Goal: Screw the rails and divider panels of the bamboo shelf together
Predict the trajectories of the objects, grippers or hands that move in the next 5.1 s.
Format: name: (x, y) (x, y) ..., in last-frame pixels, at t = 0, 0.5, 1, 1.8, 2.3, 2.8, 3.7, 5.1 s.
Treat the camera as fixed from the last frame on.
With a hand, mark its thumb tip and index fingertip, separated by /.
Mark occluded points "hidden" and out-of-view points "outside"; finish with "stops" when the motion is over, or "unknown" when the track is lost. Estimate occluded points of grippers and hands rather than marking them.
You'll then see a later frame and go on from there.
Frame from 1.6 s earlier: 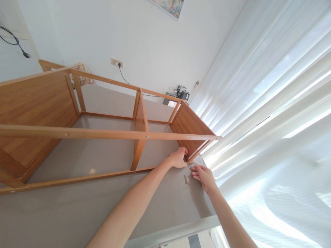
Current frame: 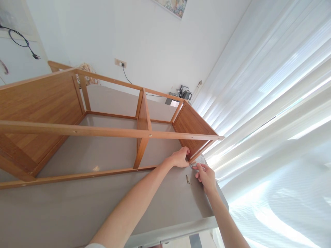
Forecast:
bamboo shelf frame with divider panels: (143, 128) (142, 128) (140, 127) (142, 128) (143, 127) (143, 127) (149, 123) (145, 124)
small metal hex key: (193, 167) (196, 168) (205, 168) hidden hidden hidden (203, 171) (207, 189)
left hand: (188, 165)/(189, 155) (188, 165)/(189, 154) (185, 169)/(186, 156) (157, 182)/(161, 175) (157, 181)/(160, 174) (154, 171)/(160, 168) (166, 169)/(170, 165) (21, 132)/(31, 134)
right hand: (197, 163)/(196, 167) (199, 164)/(197, 167) (213, 167)/(208, 167) (198, 165)/(195, 164) (199, 166)/(197, 168) (202, 168)/(198, 170) (202, 168)/(200, 167) (204, 195)/(205, 181)

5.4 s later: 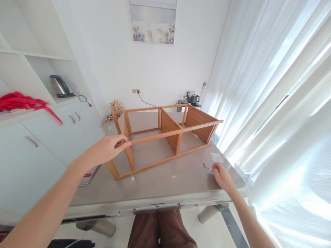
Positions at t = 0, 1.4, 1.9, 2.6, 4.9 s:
bamboo shelf frame with divider panels: (170, 130) (164, 129) (164, 127) (157, 128) (151, 120)
left hand: (130, 144)/(127, 146) (128, 154)/(133, 146) (127, 156)/(133, 144) (126, 154)/(132, 146) (127, 147)/(133, 147)
right hand: (216, 169)/(213, 167) (182, 167)/(182, 168) (168, 170)/(170, 174) (148, 165)/(148, 165) unknown

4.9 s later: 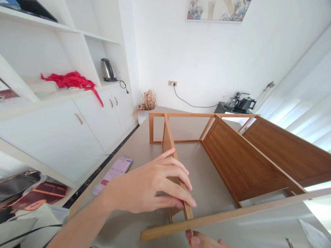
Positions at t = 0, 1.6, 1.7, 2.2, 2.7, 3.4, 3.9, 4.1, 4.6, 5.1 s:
bamboo shelf frame with divider panels: (246, 162) (222, 152) (222, 152) (225, 153) (248, 174) (277, 195) (276, 192) (274, 192) (275, 193) (288, 199)
left hand: (184, 207)/(194, 209) (183, 201)/(192, 204) (183, 200)/(192, 204) (183, 199)/(195, 206) outside/(195, 202) (182, 239)/(193, 240) (178, 236)/(192, 240) (178, 233)/(192, 238) (179, 231)/(192, 236) (187, 238)/(199, 230)

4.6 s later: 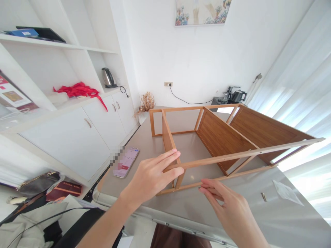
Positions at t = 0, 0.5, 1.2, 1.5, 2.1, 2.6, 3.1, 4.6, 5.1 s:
bamboo shelf frame with divider panels: (221, 140) (226, 140) (226, 140) (225, 140) (225, 141) (225, 141) (226, 143) stops
small metal hex key: hidden hidden (195, 180) (189, 178) (184, 175) stops
left hand: (172, 168)/(180, 171) (176, 170)/(182, 164) (178, 171)/(182, 163) (177, 170)/(182, 163) (176, 171)/(181, 163) (176, 171)/(178, 168) (175, 178)/(174, 181) (176, 172)/(183, 162) (177, 171)/(183, 164)
right hand: (203, 189)/(201, 186) (204, 192)/(206, 205) (196, 184)/(195, 190) (191, 184)/(190, 185) (188, 181)/(186, 183) (188, 180)/(186, 184) (187, 181)/(185, 184) (183, 180)/(176, 186) (187, 182)/(182, 187)

